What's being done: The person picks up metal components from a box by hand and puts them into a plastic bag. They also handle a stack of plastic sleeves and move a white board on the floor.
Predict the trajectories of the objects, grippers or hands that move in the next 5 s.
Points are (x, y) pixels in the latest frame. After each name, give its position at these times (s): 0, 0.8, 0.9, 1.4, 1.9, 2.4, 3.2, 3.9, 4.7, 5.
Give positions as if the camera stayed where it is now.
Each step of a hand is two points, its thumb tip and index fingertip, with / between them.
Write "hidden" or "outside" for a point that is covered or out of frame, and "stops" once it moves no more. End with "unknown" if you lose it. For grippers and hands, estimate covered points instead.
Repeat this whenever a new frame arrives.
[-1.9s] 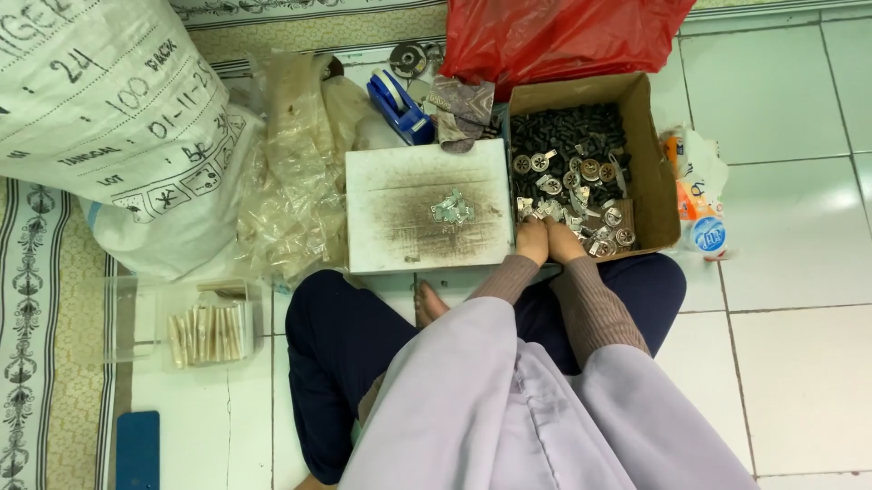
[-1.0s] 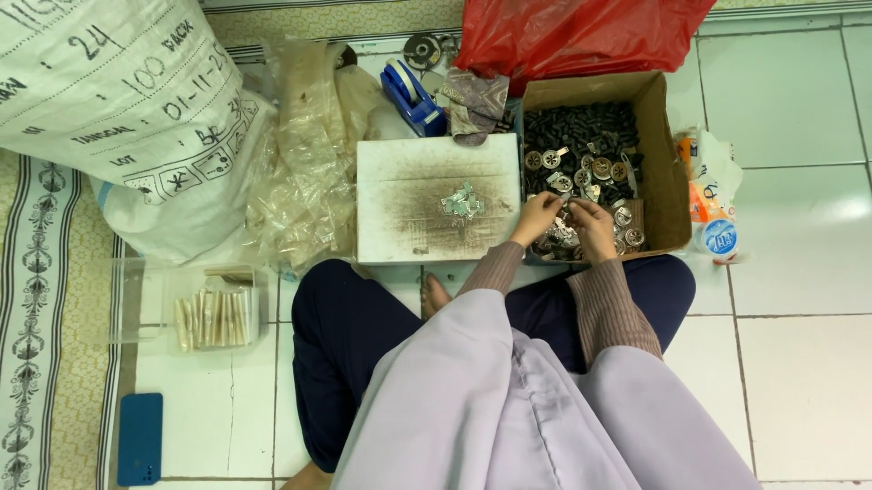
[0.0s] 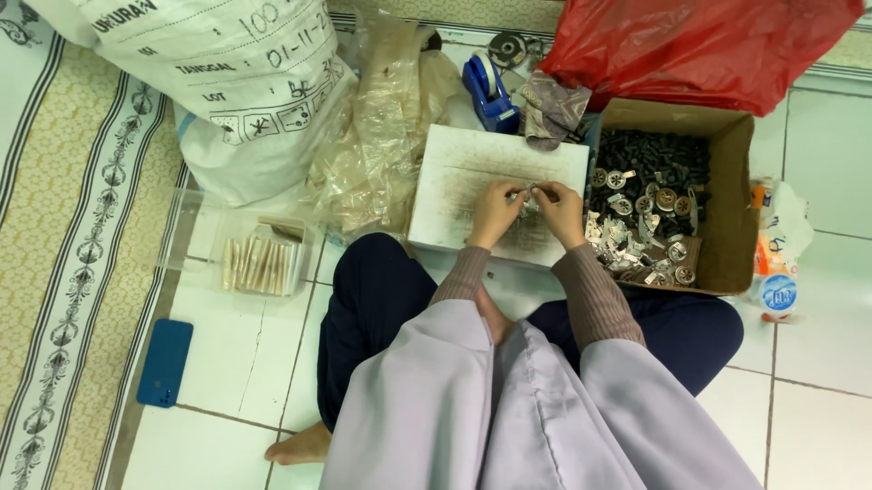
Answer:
clear plastic bag: hidden hidden hidden hidden hidden (341, 165) (312, 152) (349, 158) (433, 155) (438, 157)
bunch of small silver metal pieces: (519, 204) (516, 198) (516, 198) (495, 202) stops
left hand: (527, 192)/(520, 190) (513, 202)/(513, 193) (512, 203)/(513, 190) (393, 181)/(377, 166) (342, 194)/(322, 194) (332, 182)/(327, 194) (318, 174)/(317, 170) (263, 188)/(266, 189) (399, 163)/(388, 155) (456, 169)/(453, 157)
right hand: (532, 187)/(536, 184) (522, 193)/(528, 187) (522, 191)/(527, 187) (426, 185)/(428, 173) (359, 202)/(359, 182) (360, 205)/(367, 183) (370, 154)/(369, 161) (431, 142)/(431, 136) (484, 144)/(483, 143) (469, 155)/(466, 149)

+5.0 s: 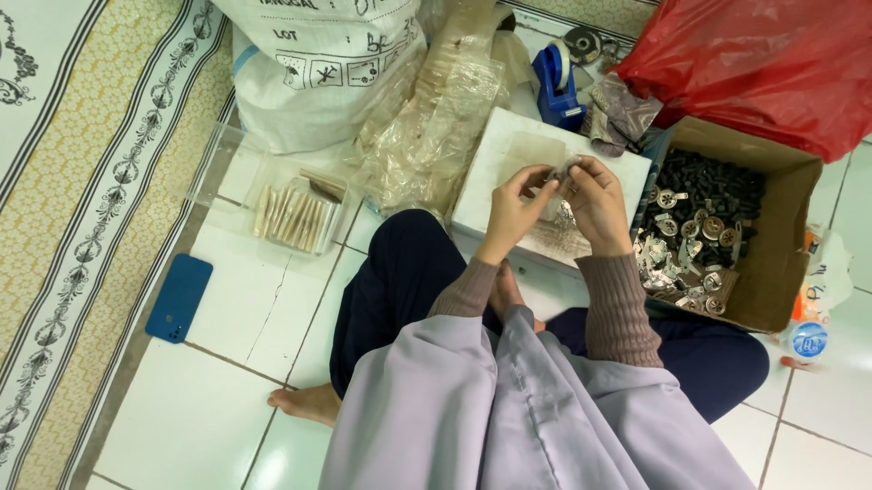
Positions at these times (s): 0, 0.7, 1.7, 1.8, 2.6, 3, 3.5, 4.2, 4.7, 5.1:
clear plastic bag: (537, 163) (557, 153) (487, 166) (491, 169) (493, 167) (509, 184) (522, 181) (525, 182) (535, 180) (543, 174)
bunch of small silver metal pieces: (565, 215) hidden (563, 206) (563, 203) (562, 209) (570, 209) (575, 202) (580, 199) (569, 218) (569, 218)
left hand: (559, 181)/(555, 166) (552, 183)/(544, 163) (444, 165)/(442, 149) (450, 165)/(454, 148) (496, 147)/(501, 128) (539, 175)/(543, 161) (558, 170)/(560, 158) (561, 167)/(560, 156) (564, 150)/(559, 144) (565, 148)/(561, 141)
right hand: (570, 168)/(569, 160) (542, 176)/(551, 165) (556, 217)/(579, 192) (552, 216)/(576, 189) (568, 213)/(565, 200) (565, 208)/(576, 196) (576, 190)/(587, 174) (569, 180)/(583, 160) (563, 170)/(571, 153) (577, 151)/(586, 143)

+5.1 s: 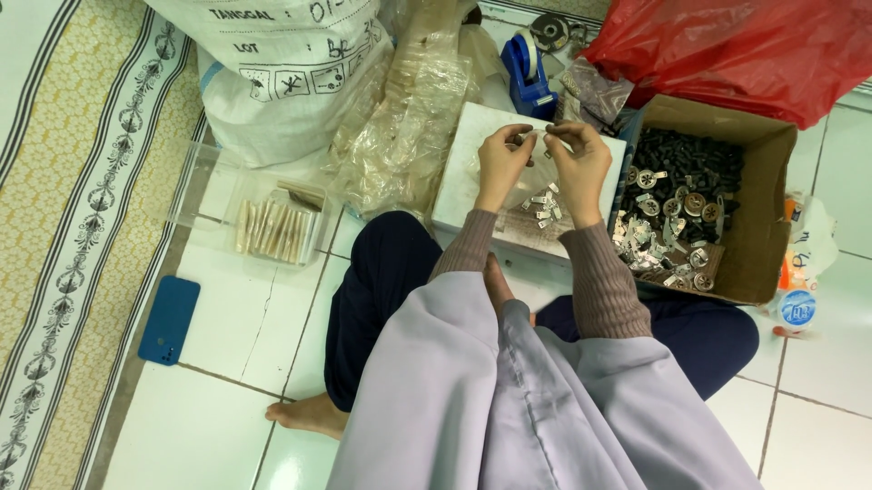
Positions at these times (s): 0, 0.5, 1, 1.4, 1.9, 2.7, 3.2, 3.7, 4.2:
clear plastic bag: (515, 163) (489, 141) (499, 152) (524, 171) (521, 173) (500, 176) (504, 175) (497, 171) (509, 158)
bunch of small silver metal pieces: (544, 206) (544, 206) (547, 204) (549, 204) (551, 206) (554, 211) (570, 164) (551, 158) (458, 167)
left hand: (535, 135)/(531, 129) (478, 107)/(477, 91) (496, 117)/(496, 104) (529, 143)/(530, 133) (531, 147)/(530, 138) (527, 151)/(528, 142) (539, 151)/(540, 143) (538, 153)/(539, 146) (538, 131)/(538, 129)
right hand: (546, 137)/(553, 128) (540, 156)/(549, 140) (526, 189)/(525, 183) (531, 228)/(564, 175) (538, 193)/(536, 175) (548, 215)/(544, 202) (569, 169)/(569, 155) (547, 167)/(549, 143) (580, 138)/(583, 125)

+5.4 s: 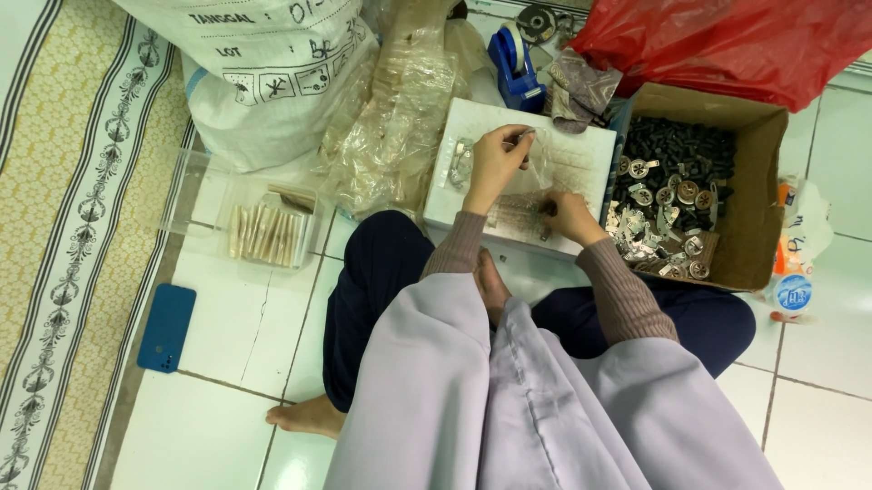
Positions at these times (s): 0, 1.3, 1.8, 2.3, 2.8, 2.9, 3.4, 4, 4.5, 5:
clear plastic bag: (504, 161) (490, 128) (505, 121) (530, 137) (517, 149) (516, 148) (502, 132) (512, 128) (558, 139) (557, 169)
bunch of small silver metal pieces: (461, 163) hidden hidden hidden (484, 162) (482, 161) hidden hidden hidden (531, 218)
left hand: (532, 133)/(533, 129) (487, 99)/(488, 96) (488, 88)/(490, 71) (527, 115)/(531, 104) (559, 133)/(564, 118) (554, 128)/(555, 112) (487, 93)/(487, 88) (492, 95)/(494, 86) (546, 117)/(544, 104) (553, 153)/(560, 128)
right hand: (545, 219)/(541, 204) (527, 204)/(556, 171) (530, 209)/(537, 184) (613, 147)/(586, 161) (575, 144)/(561, 122) (568, 137)/(553, 118) (496, 220)/(515, 179) (534, 189)/(555, 164) (577, 147)/(574, 126) (594, 143)/(577, 133)

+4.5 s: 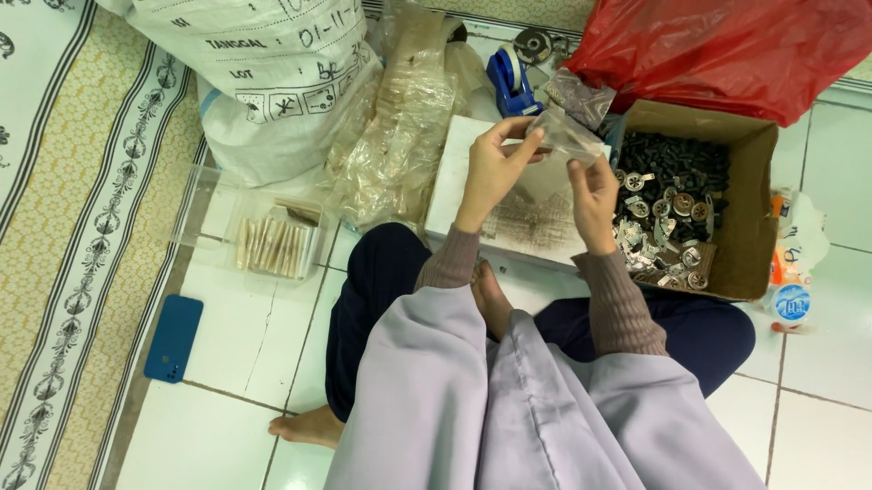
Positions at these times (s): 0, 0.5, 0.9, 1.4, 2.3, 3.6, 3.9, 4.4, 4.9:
clear plastic bag: (556, 152) (554, 180) (549, 173) (546, 195) (549, 194) (557, 170) (558, 185) stops
bunch of small silver metal pieces: hidden (530, 228) (526, 229) (520, 232) hidden hidden hidden hidden (536, 209)
left hand: (543, 131)/(541, 119) (550, 165)/(556, 142) (519, 164)/(533, 150) (517, 157)/(508, 182) (542, 178)/(553, 166) (521, 160)/(536, 152) (521, 176)/(536, 172) (540, 179)/(543, 133) (532, 175)/(547, 162)
right hand: (574, 160)/(571, 140) (589, 156)/(573, 146) (576, 165)/(569, 156) (605, 176)/(581, 184) (571, 184)/(578, 175) (601, 163)/(598, 160) (608, 172)/(585, 170) (584, 169)/(593, 160) (592, 172)/(580, 175)

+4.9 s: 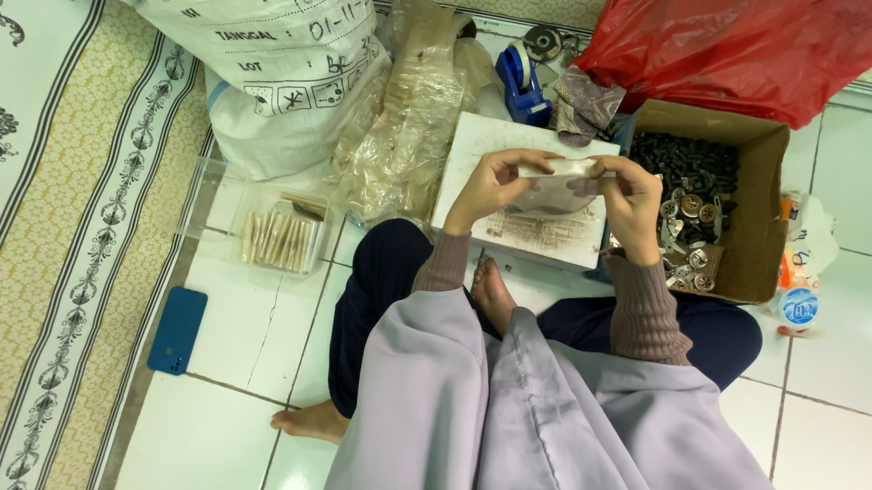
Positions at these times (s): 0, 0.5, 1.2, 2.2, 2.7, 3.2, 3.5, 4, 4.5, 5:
clear plastic bag: (559, 186) (555, 181) (548, 186) (525, 196) (528, 198) (532, 199) (533, 200) (535, 199) (545, 173) (541, 186)
bunch of small silver metal pieces: (542, 212) (534, 216) (522, 221) hidden hidden hidden hidden hidden hidden hidden
left hand: (539, 179)/(555, 166) (545, 165)/(555, 153) (556, 183)/(561, 179) (498, 184)/(490, 159) (509, 190)/(496, 166) (502, 189)/(492, 167) (502, 191)/(491, 165) (505, 195)/(496, 171) (529, 207)/(496, 186) (512, 166)/(529, 174)
right hand: (600, 176)/(588, 179) (585, 183)/(605, 147) (579, 164)/(587, 151) (517, 191)/(519, 166) (509, 199)/(517, 173) (564, 185)/(580, 162) (584, 195)/(599, 171) (576, 218)/(605, 195) (587, 155)/(590, 143) (574, 174)/(566, 169)

